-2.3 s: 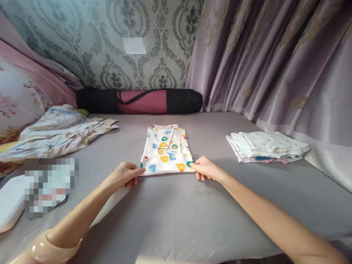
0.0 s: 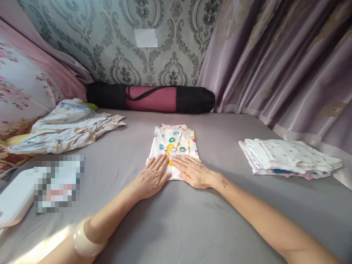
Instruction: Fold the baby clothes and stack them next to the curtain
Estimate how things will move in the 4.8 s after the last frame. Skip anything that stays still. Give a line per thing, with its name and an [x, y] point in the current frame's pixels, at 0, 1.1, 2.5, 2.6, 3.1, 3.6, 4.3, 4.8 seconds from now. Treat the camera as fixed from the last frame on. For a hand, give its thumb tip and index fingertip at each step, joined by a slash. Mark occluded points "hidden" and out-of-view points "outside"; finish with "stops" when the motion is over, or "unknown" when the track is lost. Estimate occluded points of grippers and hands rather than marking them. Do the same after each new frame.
white baby shirt with colorful letters: [174, 151] [174, 152] [174, 149] [174, 150] [174, 151] [175, 181] [173, 166] [173, 167]
left hand: [170, 176]/[170, 160] [137, 148]/[143, 144] [164, 174]/[168, 170] [159, 174]/[168, 169] [146, 169]/[157, 163] [137, 194]/[129, 196] [156, 157]/[152, 146] [153, 161]/[153, 155]
right hand: [179, 176]/[170, 163] [147, 180]/[138, 168] [194, 174]/[181, 164] [198, 171]/[184, 162] [210, 169]/[189, 162] [216, 201]/[210, 205] [194, 159]/[192, 146] [196, 160]/[190, 156]

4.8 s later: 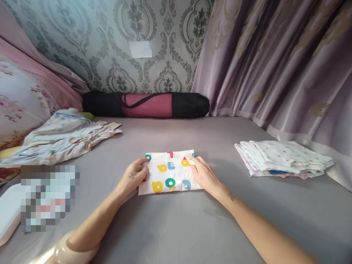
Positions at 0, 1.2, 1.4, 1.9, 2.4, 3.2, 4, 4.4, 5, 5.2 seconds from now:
left hand: [150, 168]/[150, 161] [166, 167]/[157, 155] [162, 169]/[152, 157] [167, 171]/[164, 160] [162, 182]/[159, 166] [170, 165]/[169, 155] [155, 164]/[160, 154] [167, 168]/[164, 158] [158, 166]/[152, 155] [157, 165]/[150, 155]
right hand: [193, 165]/[187, 161] [177, 163]/[183, 153] [181, 164]/[186, 153] [178, 168]/[179, 154] [182, 175]/[183, 160] [175, 167]/[172, 155] [164, 173]/[163, 160] [173, 168]/[173, 155] [185, 164]/[187, 153] [186, 163]/[187, 153]

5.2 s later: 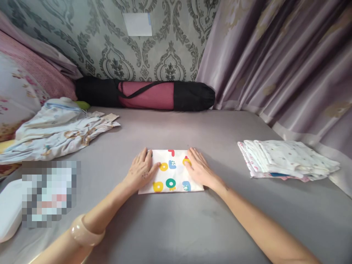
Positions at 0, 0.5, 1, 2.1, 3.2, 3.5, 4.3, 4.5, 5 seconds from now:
white baby shirt with colorful letters: [171, 171] [171, 172] [173, 163] [173, 156] stops
left hand: [157, 163]/[150, 151] [154, 160]/[147, 162] [152, 153]/[151, 148] [163, 150]/[170, 144] [158, 161]/[160, 158] [167, 166]/[166, 167] [166, 163]/[165, 166] stops
right hand: [187, 162]/[188, 151] [195, 158]/[199, 165] [196, 155]/[197, 155] [184, 150]/[177, 142] [191, 156]/[185, 155] [179, 166]/[177, 167] [179, 162]/[179, 166] [176, 162]/[180, 167] [177, 164]/[180, 165]

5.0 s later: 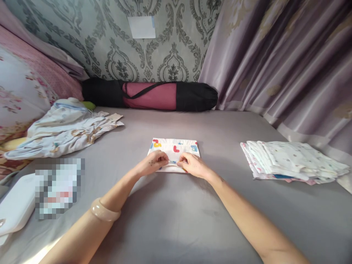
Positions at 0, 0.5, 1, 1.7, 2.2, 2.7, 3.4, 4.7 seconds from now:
left hand: [170, 162]/[168, 165] [169, 161]/[166, 164] [170, 167]/[176, 166] [171, 168]/[177, 167] [171, 168]/[180, 166] [167, 168]/[180, 165] [154, 172]/[165, 165] [149, 177]/[164, 167]
right hand: [178, 164]/[181, 164] [180, 163]/[181, 164] [182, 163]/[181, 165] [185, 160]/[185, 164] [191, 162]/[190, 164] [183, 160]/[180, 160] [167, 161]/[179, 155] [169, 163]/[178, 157]

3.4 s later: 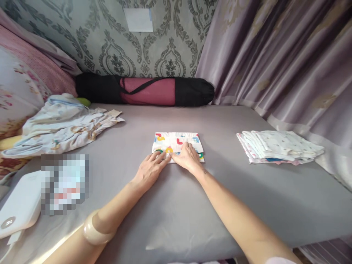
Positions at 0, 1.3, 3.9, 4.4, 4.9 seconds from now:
white baby shirt with colorful letters: [178, 147] [177, 147] [241, 141] [290, 143] [283, 143]
right hand: [172, 153]/[182, 147] [174, 154]/[181, 149] [269, 143]/[267, 140] [318, 143]/[311, 137] [316, 140]/[314, 136]

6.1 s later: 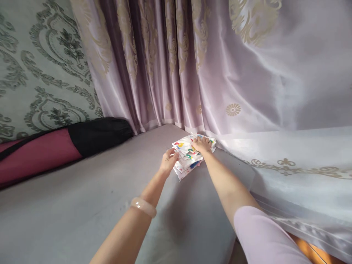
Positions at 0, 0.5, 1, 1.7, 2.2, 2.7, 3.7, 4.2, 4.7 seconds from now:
white baby shirt with colorful letters: [193, 147] [194, 149] [194, 148] [166, 153] stops
left hand: [180, 152]/[177, 150] [114, 200]/[117, 194] [109, 206]/[113, 196] [110, 204]/[113, 195] [91, 204]/[100, 193] unknown
right hand: [195, 138]/[198, 137] [180, 143]/[181, 139] [180, 145]/[182, 142] [160, 154]/[162, 148] [110, 206]/[113, 191] [112, 204]/[114, 190] [110, 206]/[114, 191] [111, 205]/[114, 191] [108, 204]/[110, 191]

